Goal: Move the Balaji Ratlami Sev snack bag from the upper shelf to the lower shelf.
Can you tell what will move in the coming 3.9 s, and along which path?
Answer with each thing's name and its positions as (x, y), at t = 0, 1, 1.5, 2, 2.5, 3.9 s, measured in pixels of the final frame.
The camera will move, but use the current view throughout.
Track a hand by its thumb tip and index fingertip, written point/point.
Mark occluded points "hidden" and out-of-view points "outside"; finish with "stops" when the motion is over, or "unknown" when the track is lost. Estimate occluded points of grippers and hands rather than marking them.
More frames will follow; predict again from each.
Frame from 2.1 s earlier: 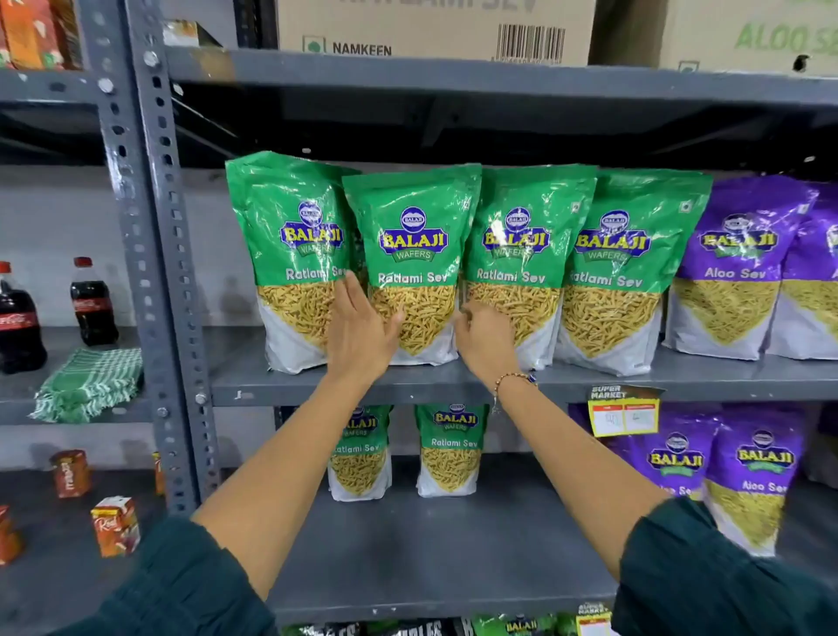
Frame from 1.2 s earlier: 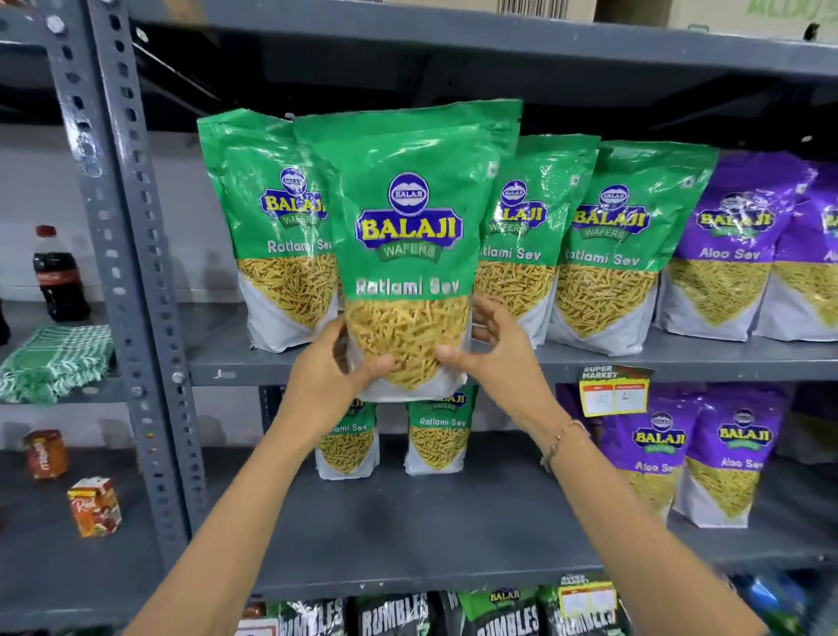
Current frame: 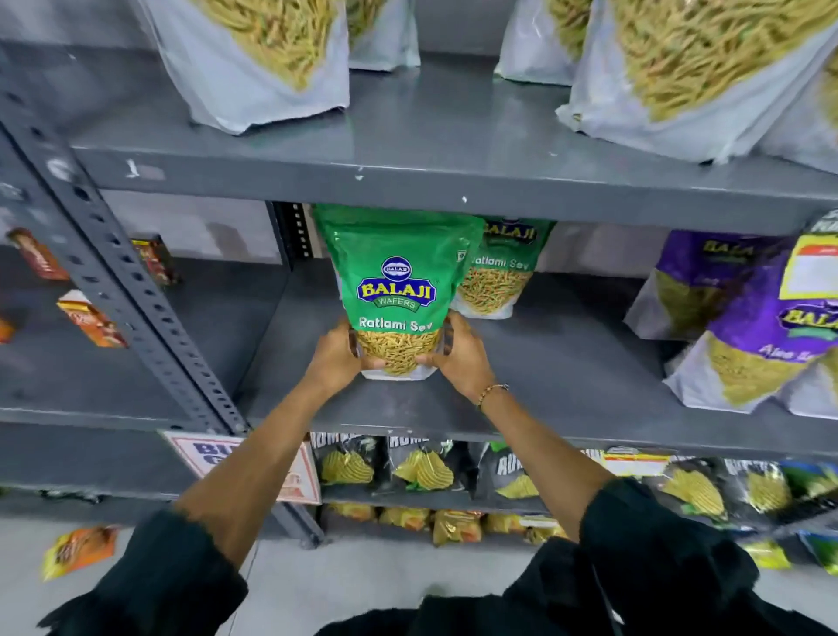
green Balaji Ratlami Sev bag: (805, 111) (805, 111) outside outside outside (545, 308)
left hand: (385, 369)/(371, 332) (600, 264)/(605, 268) outside outside outside (562, 377)/(535, 334)
right hand: (413, 360)/(438, 315) (669, 304)/(656, 287) outside outside outside (575, 382)/(580, 337)

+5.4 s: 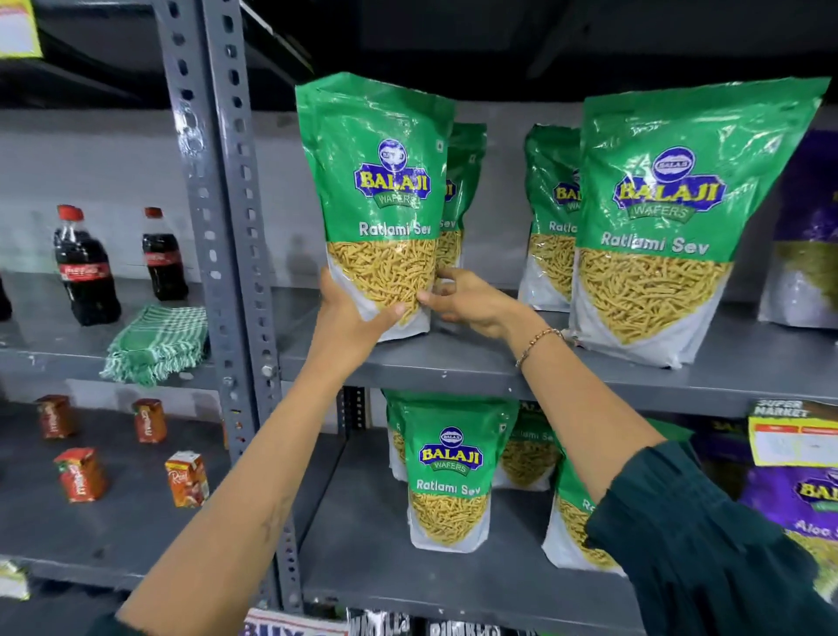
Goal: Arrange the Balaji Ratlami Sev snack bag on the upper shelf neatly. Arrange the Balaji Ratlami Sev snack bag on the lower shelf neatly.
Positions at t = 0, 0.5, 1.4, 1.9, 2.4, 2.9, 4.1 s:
green Balaji Ratlami Sev bag: (380, 207) (417, 215) stops
green Balaji Ratlami Sev bag: (665, 223) (665, 223) (665, 223) (650, 226) (612, 219) (617, 219) (600, 318)
left hand: (406, 304)/(346, 265) (412, 303)/(382, 268) (560, 274)/(547, 241) (611, 312)/(586, 295) (585, 310)/(535, 290) (593, 320)/(540, 291) (448, 530)/(420, 494)
right hand: (413, 301)/(426, 278) (424, 303)/(443, 291) (682, 270)/(674, 260) (649, 320)/(672, 305) (622, 318)/(620, 298) (632, 319)/(627, 304) (466, 534)/(478, 517)

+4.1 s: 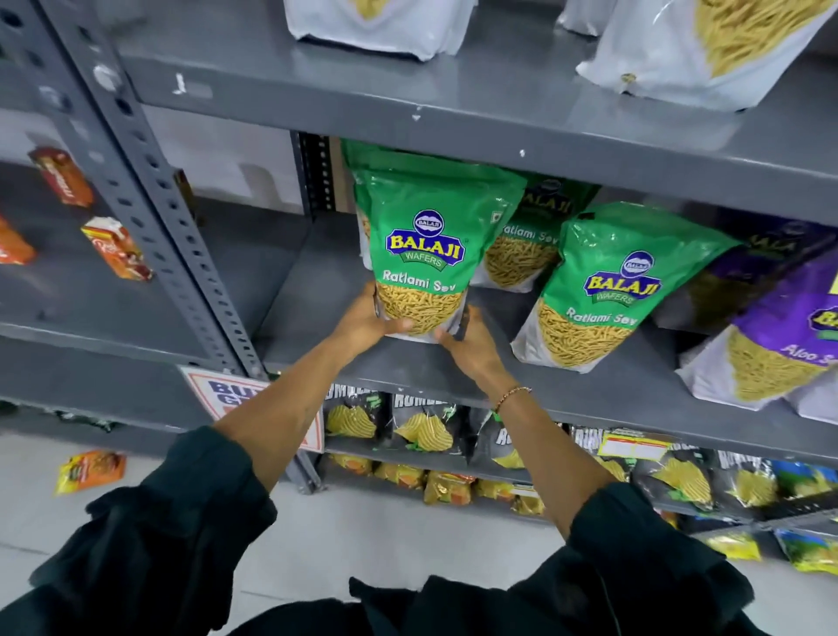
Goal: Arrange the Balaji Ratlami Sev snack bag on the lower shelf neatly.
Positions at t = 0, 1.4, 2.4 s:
green Balaji Ratlami Sev bag: (426, 252) (382, 252) (382, 252)
green Balaji Ratlami Sev bag: (609, 288) (609, 288) (565, 283)
left hand: (416, 326)/(389, 289) (519, 351)/(499, 316) (500, 342)/(475, 316)
right hand: (435, 330)/(451, 315) (580, 379)/(589, 389) (539, 356)/(558, 331)

